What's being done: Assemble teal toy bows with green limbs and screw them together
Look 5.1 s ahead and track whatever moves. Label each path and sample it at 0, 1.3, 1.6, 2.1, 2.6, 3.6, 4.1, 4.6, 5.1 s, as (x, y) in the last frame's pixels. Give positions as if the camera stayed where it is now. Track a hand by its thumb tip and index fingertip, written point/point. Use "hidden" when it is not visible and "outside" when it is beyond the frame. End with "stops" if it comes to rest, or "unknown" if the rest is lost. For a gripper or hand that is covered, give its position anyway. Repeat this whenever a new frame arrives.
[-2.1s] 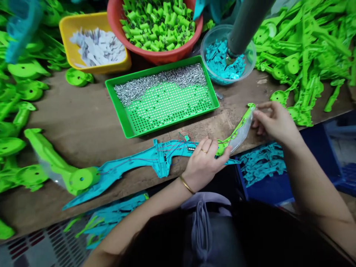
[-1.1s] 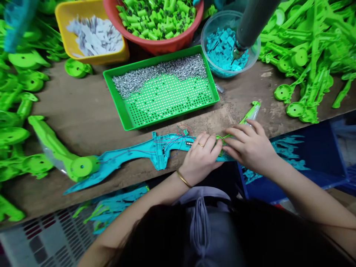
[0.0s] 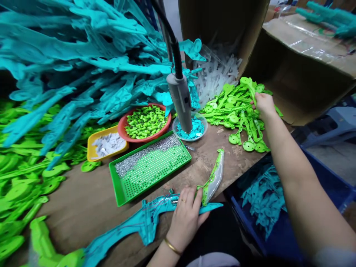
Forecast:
green limb cover with round end: hidden hidden hidden hidden (286, 93) (222, 175) (212, 176) stops
left hand: (207, 205)/(203, 189) (185, 223)/(189, 214) (186, 229)/(190, 220) unknown
right hand: (255, 90)/(251, 96) (243, 142)/(254, 134) (265, 122)/(269, 116) (271, 100)/(271, 102) (283, 105)/(286, 99) (212, 211)/(204, 184) (204, 208)/(197, 188) (205, 209)/(198, 189) (207, 205)/(197, 184)

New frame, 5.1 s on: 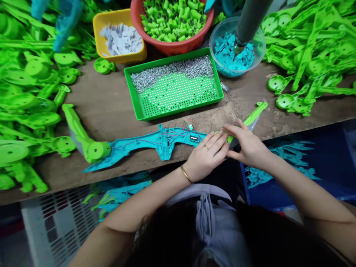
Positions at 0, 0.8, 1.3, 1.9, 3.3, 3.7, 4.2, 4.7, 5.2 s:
teal bow body with wires and green limbs: (164, 141) (164, 141) (164, 137) (164, 133) (163, 130) (163, 131) (163, 132) (167, 129) (173, 132)
green limb cover with round end: (244, 126) (240, 129) (247, 127) (258, 122) (254, 124) (259, 126) (256, 127) (260, 119) (256, 122)
left hand: (227, 158)/(231, 145) (222, 156)/(229, 148) (234, 155)/(234, 145) (255, 133)/(248, 139) (239, 142)/(232, 138) (241, 140)/(232, 138) (233, 142)/(222, 138) (238, 141)/(225, 138) (236, 144)/(223, 142)
right hand: (224, 150)/(221, 127) (257, 108)/(260, 102) (268, 103)/(275, 97) (252, 123)/(252, 123) (257, 120)/(254, 116) (237, 136)/(239, 130) (234, 139)/(237, 128) (224, 151)/(233, 137) (291, 90)/(278, 96)

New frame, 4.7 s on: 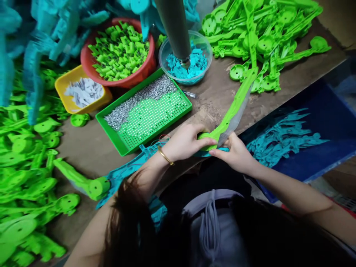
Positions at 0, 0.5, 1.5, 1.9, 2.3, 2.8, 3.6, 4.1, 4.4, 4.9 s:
teal bow body with wires and green limbs: (147, 156) (150, 158) (160, 160) (159, 162) (156, 161) (156, 161) (158, 158) stops
green limb cover with round end: (232, 112) (229, 117) (223, 121) stops
left hand: (218, 141)/(208, 142) (219, 144)/(209, 145) (168, 168)/(152, 156) (154, 167)/(157, 160) (153, 161)/(151, 150) (153, 164)/(159, 159) (160, 162)/(166, 157) (161, 161)/(166, 157) (157, 163)/(162, 160) (164, 159)/(166, 158)
right hand: (208, 155)/(215, 138) (242, 77)/(238, 85) (175, 139)/(180, 139) (172, 145)/(170, 146) (163, 150)/(157, 153) (156, 153)/(155, 152) (159, 154)/(164, 151) (157, 156)/(158, 154) (162, 152)/(161, 150) (161, 149)/(160, 148)

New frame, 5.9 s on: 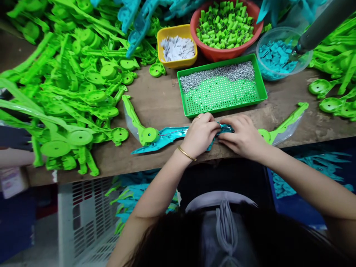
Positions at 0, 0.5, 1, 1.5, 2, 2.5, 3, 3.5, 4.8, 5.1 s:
left hand: (220, 128)/(219, 130) (222, 134)/(220, 131) (221, 128)/(220, 129) (221, 127)/(220, 128) (220, 128)/(222, 128) (219, 129)/(222, 130) (222, 124)/(222, 122) (220, 129)/(224, 129) (235, 139)/(233, 130) (234, 140)/(232, 130)
right hand: (221, 140)/(221, 138) (225, 131)/(225, 129) (226, 130)/(225, 128) (226, 130)/(226, 129) (227, 127)/(225, 129) (228, 126)/(228, 129) (228, 125)/(226, 125) (227, 128)/(227, 130) (239, 136)/(235, 130) (240, 136)/(233, 132)

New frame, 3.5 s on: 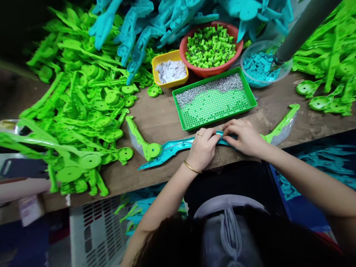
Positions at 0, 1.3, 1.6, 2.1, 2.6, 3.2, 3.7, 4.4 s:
left hand: (217, 138)/(221, 137) (233, 146)/(230, 137) (231, 147)/(229, 137) (232, 147)/(228, 138) (232, 147)/(228, 139) (230, 148)/(229, 136) (187, 149)/(188, 145) (215, 147)/(214, 147)
right hand: (223, 137)/(225, 138) (236, 143)/(232, 137) (237, 143)/(230, 139) (236, 141)/(234, 139) (237, 143)/(233, 138) (240, 140)/(241, 133) (242, 148)/(242, 144) (218, 144)/(217, 141)

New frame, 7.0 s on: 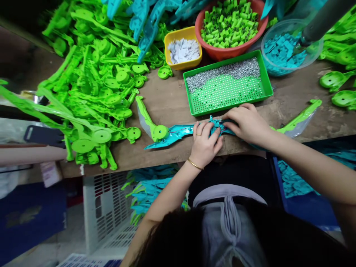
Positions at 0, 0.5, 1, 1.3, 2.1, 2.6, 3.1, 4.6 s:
teal bow body with wires and green limbs: (214, 128) (214, 128) (212, 131) (218, 135) (221, 133) (219, 133) stops
green limb cover with round end: (296, 121) (296, 121) (295, 121) (298, 115) (308, 111) (318, 98) stops
left hand: (221, 137)/(221, 131) (221, 137)/(221, 130) (190, 131)/(184, 123) (193, 144)/(184, 132) (250, 144)/(242, 126) (162, 48)/(149, 35) outside (147, 135)/(130, 93)
right hand: (225, 123)/(223, 121) (226, 127)/(221, 121) (234, 140)/(236, 124) (242, 138)/(245, 124) (245, 138)/(245, 126) (255, 133)/(255, 120) (252, 112)/(248, 98) (205, 17)/(208, 20)

